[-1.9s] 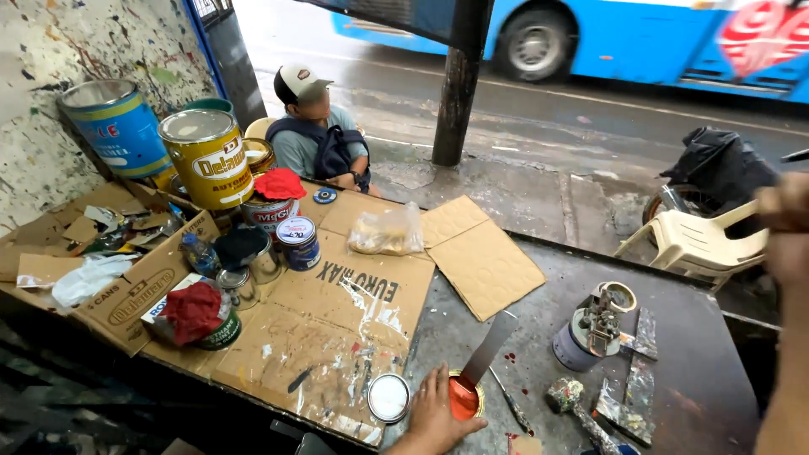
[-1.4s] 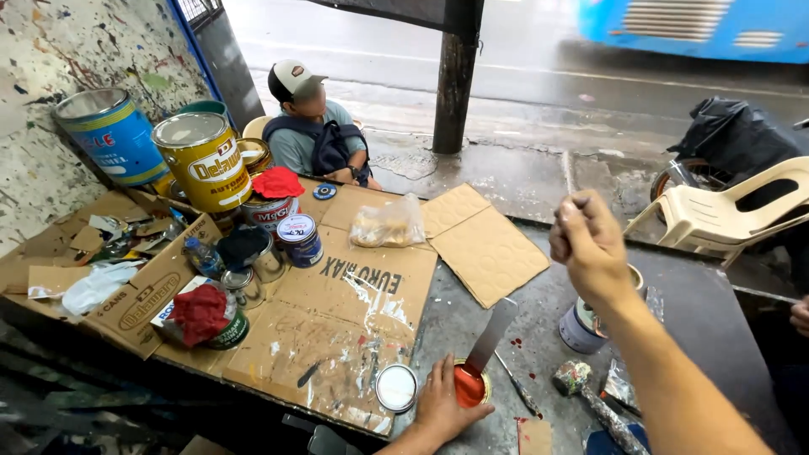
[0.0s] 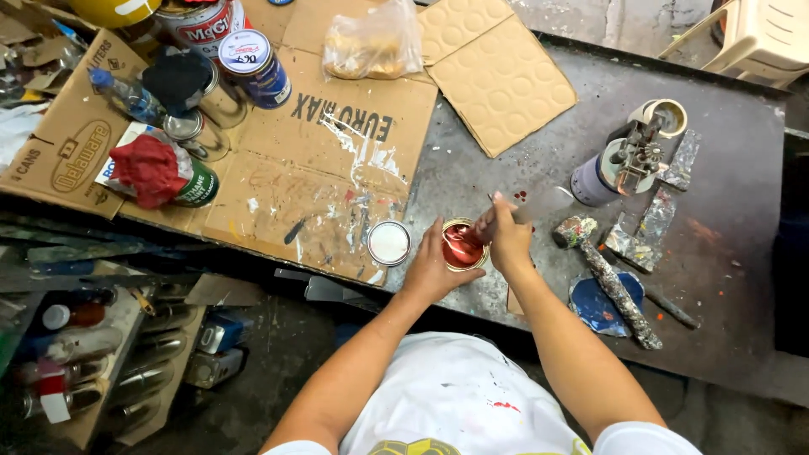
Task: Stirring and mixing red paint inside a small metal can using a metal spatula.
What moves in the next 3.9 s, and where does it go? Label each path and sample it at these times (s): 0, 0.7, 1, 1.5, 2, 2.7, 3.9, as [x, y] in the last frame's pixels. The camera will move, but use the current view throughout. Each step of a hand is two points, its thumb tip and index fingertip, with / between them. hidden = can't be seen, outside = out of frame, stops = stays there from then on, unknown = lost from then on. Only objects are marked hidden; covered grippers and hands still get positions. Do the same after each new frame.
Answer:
long metal spatula: [516, 217] [497, 223] [509, 228] [506, 272] [498, 252] [488, 224] [499, 216]
right hand: [498, 195]/[493, 220] [474, 211]/[471, 233] [486, 210]/[480, 232] [477, 253]/[474, 255] [471, 239]/[469, 253] [462, 215]/[462, 233] [475, 206]/[471, 228]

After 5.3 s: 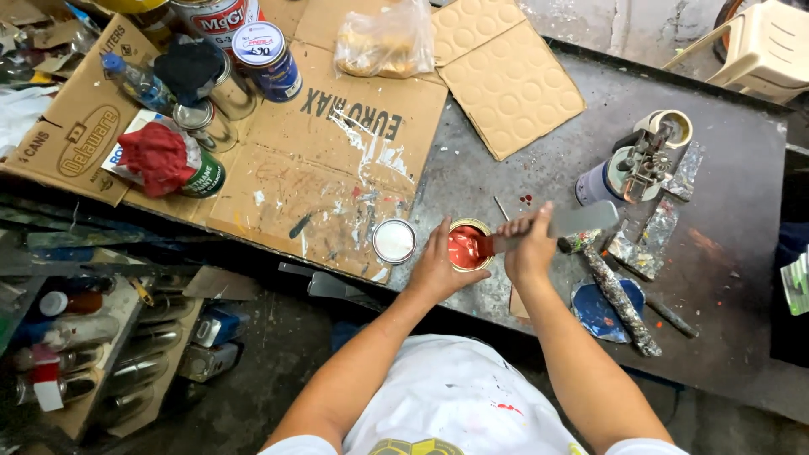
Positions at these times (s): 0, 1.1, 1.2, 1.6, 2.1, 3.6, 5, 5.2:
long metal spatula: [546, 229] [515, 210] [533, 223] [533, 223] [533, 223] [533, 223] [523, 216] [528, 242]
left hand: [488, 278]/[443, 214] [486, 278]/[444, 211] [478, 271]/[439, 208] [452, 49]/[508, 17] [519, 40]/[536, 35] [479, 365]/[448, 271] [488, 274]/[442, 212] [488, 274]/[442, 212]
right hand: [546, 204]/[527, 220] [552, 172]/[560, 165] [586, 160]/[594, 154] [524, 130]/[530, 128] [623, 95]/[640, 63] unknown

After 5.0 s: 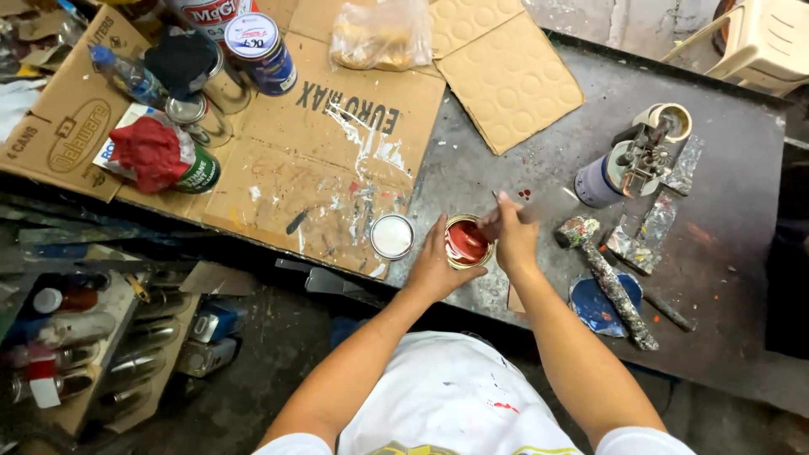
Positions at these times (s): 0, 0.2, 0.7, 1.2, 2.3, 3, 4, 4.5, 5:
long metal spatula: [521, 217] [526, 245] [497, 220] [532, 260] [525, 257] [497, 218] [513, 238] [497, 236] [530, 256]
right hand: [501, 196]/[492, 218] [507, 225]/[497, 238] [467, 212]/[464, 226] [496, 245]/[490, 259] [490, 247]/[487, 260] [469, 207]/[466, 225] [482, 225]/[478, 238] [470, 227]/[470, 241] [492, 245]/[491, 258]

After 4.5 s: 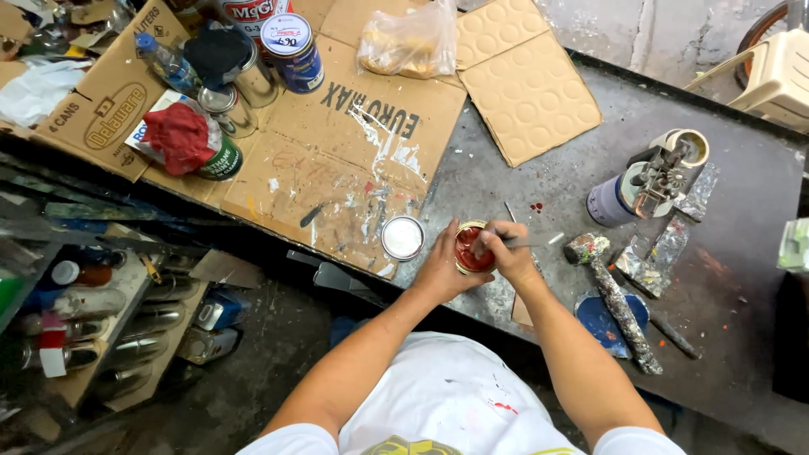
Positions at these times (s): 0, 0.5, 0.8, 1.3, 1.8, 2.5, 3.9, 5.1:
long metal spatula: [512, 243] [545, 264] [507, 239] [528, 246] [495, 243] [515, 263] [511, 237] [516, 263]
right hand: [485, 234]/[484, 248] [506, 252]/[504, 264] [480, 228]/[479, 239] [503, 232]/[494, 249] [473, 233]/[472, 240] [494, 248]/[487, 255] [486, 227]/[484, 244] [490, 254]/[488, 266]

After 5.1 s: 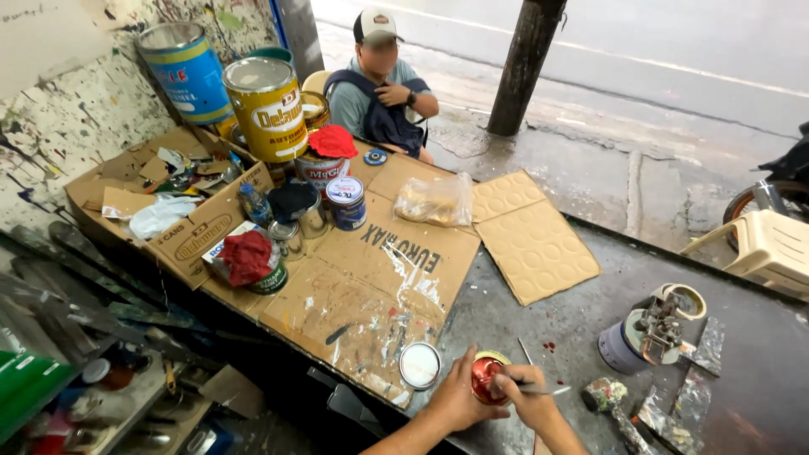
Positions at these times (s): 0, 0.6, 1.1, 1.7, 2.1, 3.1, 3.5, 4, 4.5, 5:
long metal spatula: [523, 387] [535, 347] [566, 376] [541, 348] [564, 377] [573, 373] [517, 354] [548, 356] [558, 373] [521, 340]
right hand: [499, 376]/[498, 388] [513, 333]/[508, 355] [546, 351]/[531, 369] [527, 328]/[516, 352] [551, 352]/[535, 368] [580, 352]/[554, 368] [506, 342]/[502, 358] [536, 334]/[526, 353] [545, 350]/[529, 365] [507, 323]/[504, 346]

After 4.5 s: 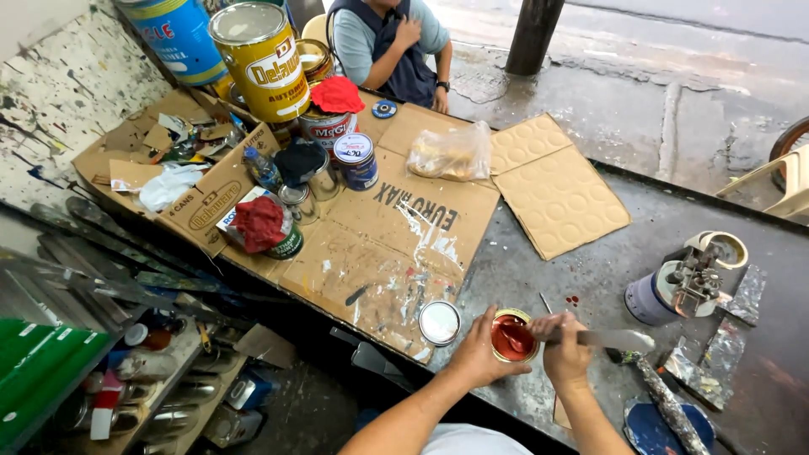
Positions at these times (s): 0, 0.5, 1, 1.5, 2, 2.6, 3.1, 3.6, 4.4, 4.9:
long metal spatula: [584, 337] [545, 303] [588, 338] [537, 315] [558, 330] [544, 312] [554, 346] [547, 313] [532, 320] [558, 333]
right hand: [571, 314]/[552, 329] [529, 286]/[526, 309] [576, 311]/[564, 323] [517, 302]/[517, 319] [542, 312]/[533, 328] [522, 297]/[520, 319] [531, 324]/[525, 336] [524, 299]/[521, 319] [518, 306]/[515, 321] [534, 319]/[529, 338]

